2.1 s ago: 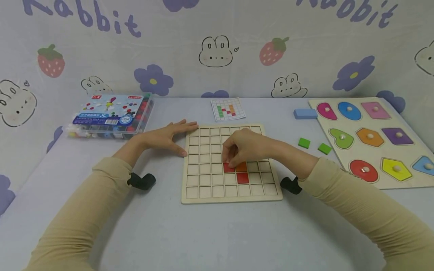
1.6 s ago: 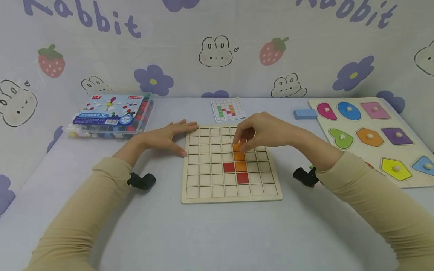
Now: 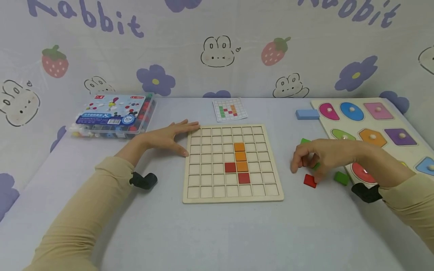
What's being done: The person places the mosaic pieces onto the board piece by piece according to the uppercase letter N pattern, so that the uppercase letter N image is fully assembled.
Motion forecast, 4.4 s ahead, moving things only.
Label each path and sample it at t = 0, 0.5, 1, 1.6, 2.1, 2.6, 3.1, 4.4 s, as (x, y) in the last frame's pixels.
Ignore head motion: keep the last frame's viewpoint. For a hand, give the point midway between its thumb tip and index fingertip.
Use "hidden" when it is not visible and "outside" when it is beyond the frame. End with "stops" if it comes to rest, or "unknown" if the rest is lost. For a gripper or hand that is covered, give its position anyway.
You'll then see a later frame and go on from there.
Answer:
red square tile: (310, 181) (307, 180) (302, 172) (271, 150) (243, 149) (223, 150) (217, 155) (217, 159)
right hand: (300, 174) (301, 178) (297, 168) (268, 148) (243, 147) (226, 147) (220, 151) (222, 154)

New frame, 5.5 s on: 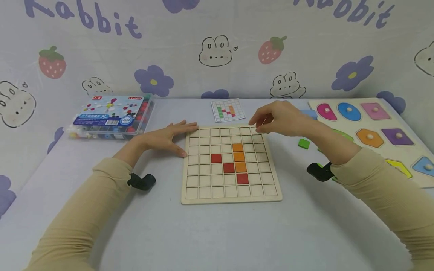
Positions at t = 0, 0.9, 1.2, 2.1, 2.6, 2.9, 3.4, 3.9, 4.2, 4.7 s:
green square tile: (304, 144) (304, 144) (304, 144) (300, 142) (299, 141) (297, 140) (268, 131) (231, 136) (215, 136) (205, 141)
right hand: (255, 129) (290, 124) (294, 132) (297, 144) (297, 142) (295, 141) (267, 131) (233, 135) (219, 135) (211, 138)

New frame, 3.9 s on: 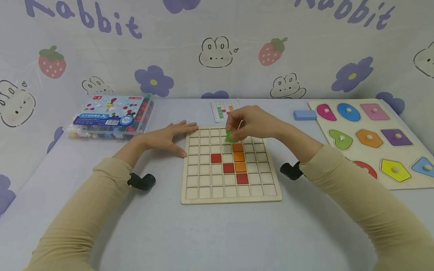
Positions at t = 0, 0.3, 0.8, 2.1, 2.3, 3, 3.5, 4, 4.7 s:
green square tile: (231, 137) (215, 136) (205, 141) (205, 150) stops
right hand: (233, 136) (219, 135) (211, 138) (211, 143) (215, 139) (248, 130) (287, 119) (307, 132) (315, 149)

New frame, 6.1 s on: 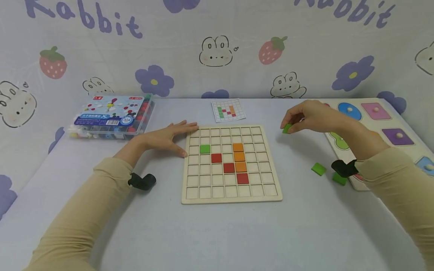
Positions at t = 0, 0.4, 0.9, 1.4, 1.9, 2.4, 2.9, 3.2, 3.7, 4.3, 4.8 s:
green square tile: (288, 129) (259, 127) (228, 140) (205, 149) (205, 156) stops
right hand: (283, 132) (257, 130) (229, 141) (212, 147) (209, 152) (209, 155) (210, 154) (213, 148) (231, 138) (272, 133) (301, 152)

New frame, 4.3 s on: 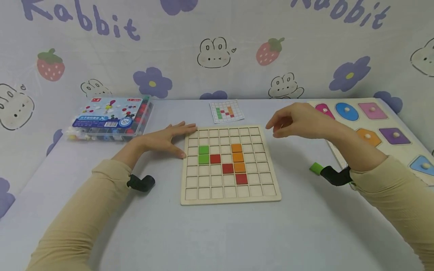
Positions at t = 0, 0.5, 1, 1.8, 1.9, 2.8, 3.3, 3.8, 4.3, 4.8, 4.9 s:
green square tile: (316, 168) (316, 168) (317, 168) (316, 169) (315, 169) (263, 154) (234, 156) (207, 164) (204, 169) stops
right hand: (270, 134) (299, 153) (310, 165) (311, 167) (310, 167) (261, 153) (233, 154) (213, 160) (208, 163) stops

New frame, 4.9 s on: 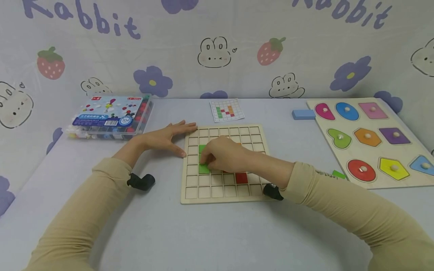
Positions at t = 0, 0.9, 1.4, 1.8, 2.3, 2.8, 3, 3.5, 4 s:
green square tile: (339, 175) (339, 175) (339, 175) (339, 175) (339, 175) (339, 175) (337, 176) (334, 173) (330, 172)
right hand: (210, 163) (223, 157) (255, 144) (284, 143) (308, 157) (323, 171) (323, 174) (321, 172) (320, 171)

